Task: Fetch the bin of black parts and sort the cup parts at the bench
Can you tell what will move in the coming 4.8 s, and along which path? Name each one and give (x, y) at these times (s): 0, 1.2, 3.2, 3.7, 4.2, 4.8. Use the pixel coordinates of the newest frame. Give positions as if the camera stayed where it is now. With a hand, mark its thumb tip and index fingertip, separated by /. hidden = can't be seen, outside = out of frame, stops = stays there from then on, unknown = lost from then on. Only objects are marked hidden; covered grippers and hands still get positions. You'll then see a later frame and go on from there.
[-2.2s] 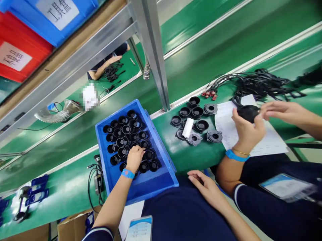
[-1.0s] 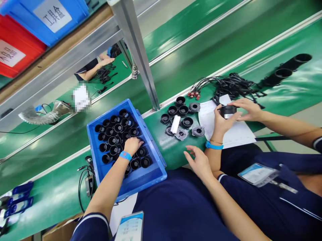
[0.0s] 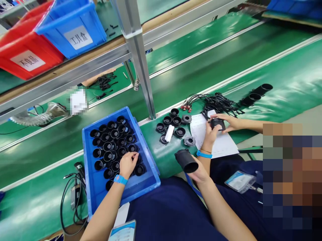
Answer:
black plastic cup part: (186, 161) (175, 153) (171, 149) stops
black plastic cup part: (190, 141) (190, 141) (182, 135) (185, 142) (185, 140) (183, 142)
right hand: (189, 157)/(184, 155) (177, 149)/(176, 157) (183, 134)/(184, 134) (186, 141)/(181, 138) (191, 137)/(189, 139) (173, 134)/(169, 132)

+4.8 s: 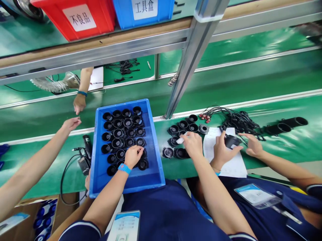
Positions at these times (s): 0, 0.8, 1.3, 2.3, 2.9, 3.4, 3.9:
black plastic cup part: hidden (186, 135) (188, 141) (198, 145) stops
black plastic cup part: (203, 129) (203, 129) (203, 129) (204, 129) (212, 132) (200, 136) (200, 135)
black plastic cup part: (192, 118) (192, 118) (192, 118) (192, 118) (192, 118) (192, 118) (202, 116)
right hand: (187, 139)/(182, 136) (190, 141)/(188, 139) (198, 148)/(194, 147) (200, 133)/(201, 129) (218, 131)/(210, 135) (207, 130)/(205, 128) (202, 116)/(203, 120)

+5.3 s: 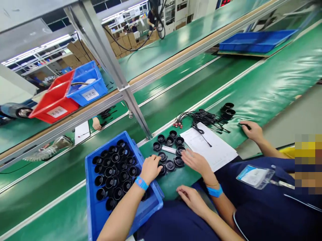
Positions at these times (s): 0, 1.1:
left hand: (160, 167)/(160, 159) (111, 187)/(111, 183)

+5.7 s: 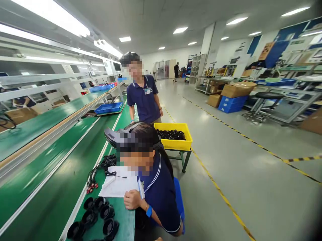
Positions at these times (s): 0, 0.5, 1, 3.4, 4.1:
left hand: (146, 191)/(147, 187) outside outside unknown

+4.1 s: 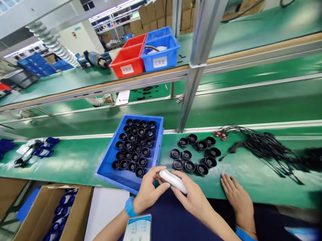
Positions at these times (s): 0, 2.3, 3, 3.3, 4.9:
white rectangular case: (173, 181) hidden hidden (204, 190) hidden
handful of black cup parts: (180, 159) (184, 158) (142, 142) (143, 139) (141, 142)
handful of black cup parts: (192, 142) (192, 142) (192, 142) (192, 142) (204, 138)
left hand: (169, 185)/(165, 168) (197, 176)/(190, 158) (150, 144)/(143, 139) (152, 143)/(142, 134) (213, 154)/(208, 143)

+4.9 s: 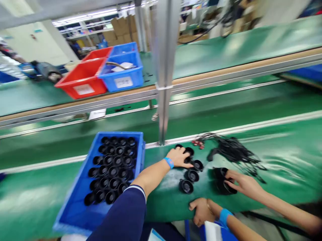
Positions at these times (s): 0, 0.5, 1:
handful of black cup parts: (185, 152) (99, 193) (95, 187)
left hand: (195, 169)/(190, 156) (105, 210)/(103, 189) (100, 197)/(99, 184)

